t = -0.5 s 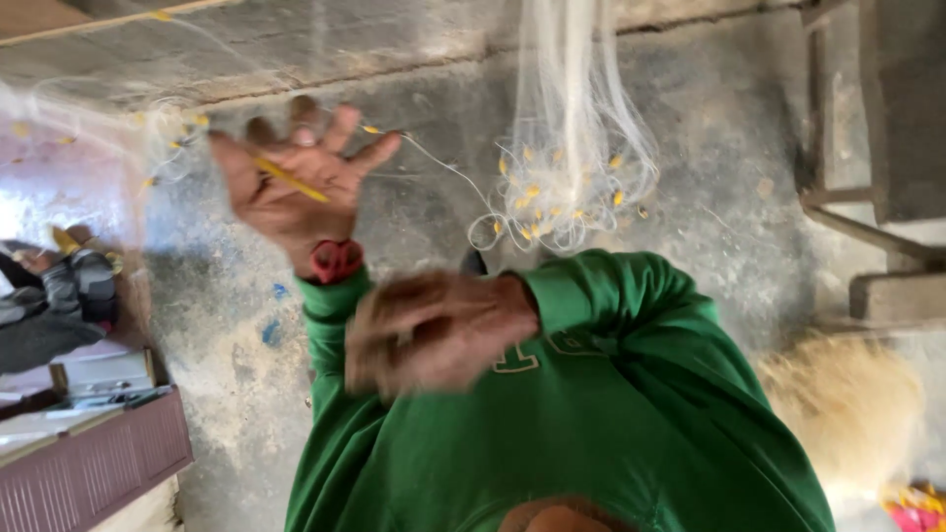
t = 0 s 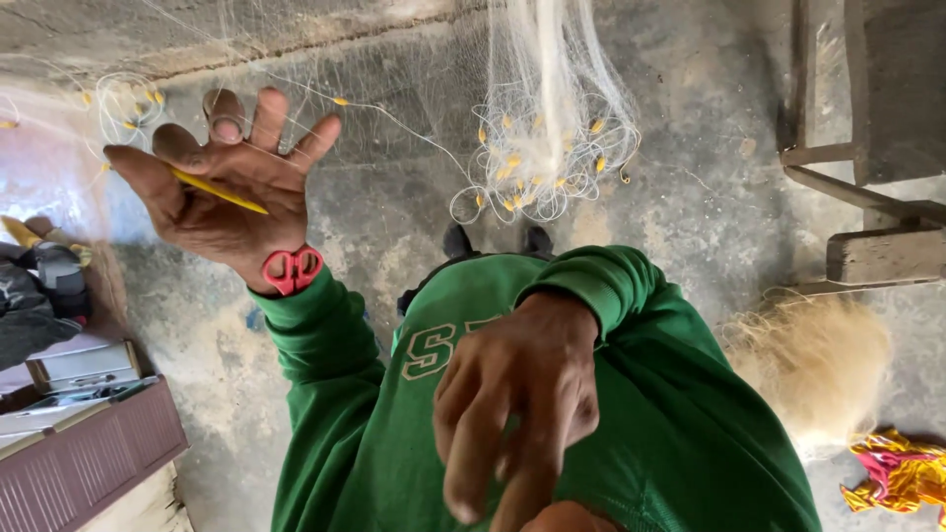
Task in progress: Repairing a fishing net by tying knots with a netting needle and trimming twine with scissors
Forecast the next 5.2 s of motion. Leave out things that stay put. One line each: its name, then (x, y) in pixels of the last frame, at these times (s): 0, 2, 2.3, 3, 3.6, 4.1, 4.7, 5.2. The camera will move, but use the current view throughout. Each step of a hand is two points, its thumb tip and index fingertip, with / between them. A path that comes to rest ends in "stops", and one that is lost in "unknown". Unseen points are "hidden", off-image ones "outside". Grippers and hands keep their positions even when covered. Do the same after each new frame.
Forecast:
yellow netting needle: (219, 192) (456, 113) (487, 202) (480, 202) (475, 202) (494, 279) hidden hidden
white fishing net with yellow floats: (544, 111) (624, 89) (612, 101) (621, 116) (602, 134) (581, 154) (601, 134) (603, 138)
left hand: (118, 155)/(175, 167) (78, 289)/(100, 200) unknown
right hand: (509, 470)/outside (440, 127)/(431, 94) (461, 199)/(463, 185) (401, 306)/(380, 282) (451, 190)/(441, 158) (468, 288)/(466, 282) (415, 339)/(366, 335) (413, 343)/(392, 341)

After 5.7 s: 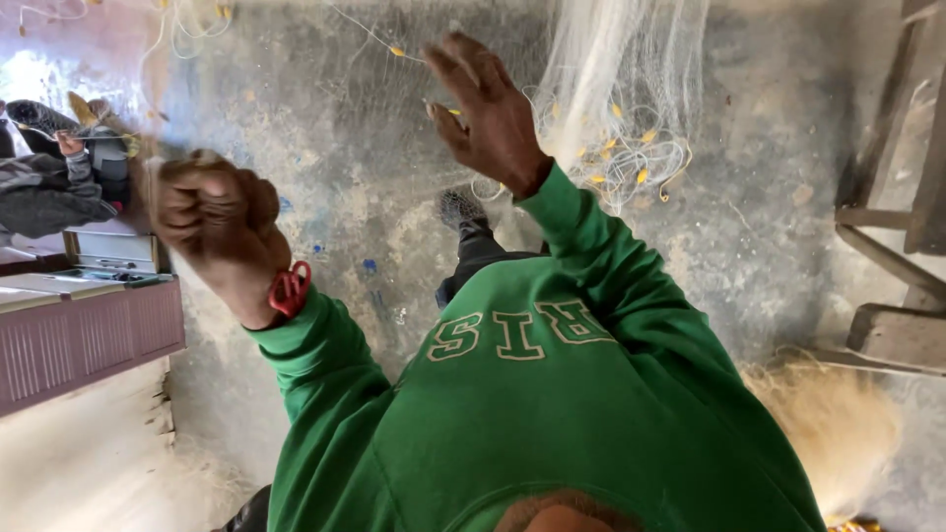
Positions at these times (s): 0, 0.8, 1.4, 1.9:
yellow netting needle: (452, 112) (534, 209) hidden hidden
white fishing net with yellow floats: (599, 96) (577, 86) (625, 116) (628, 116)
left hand: (220, 163)/(232, 201) (170, 145)/(187, 166) (215, 126)/(220, 123) (348, 177)/(325, 169)
right hand: (430, 102)/(434, 68) (505, 208)/(520, 208) (396, 280)/(383, 265) (369, 271)/(335, 237)

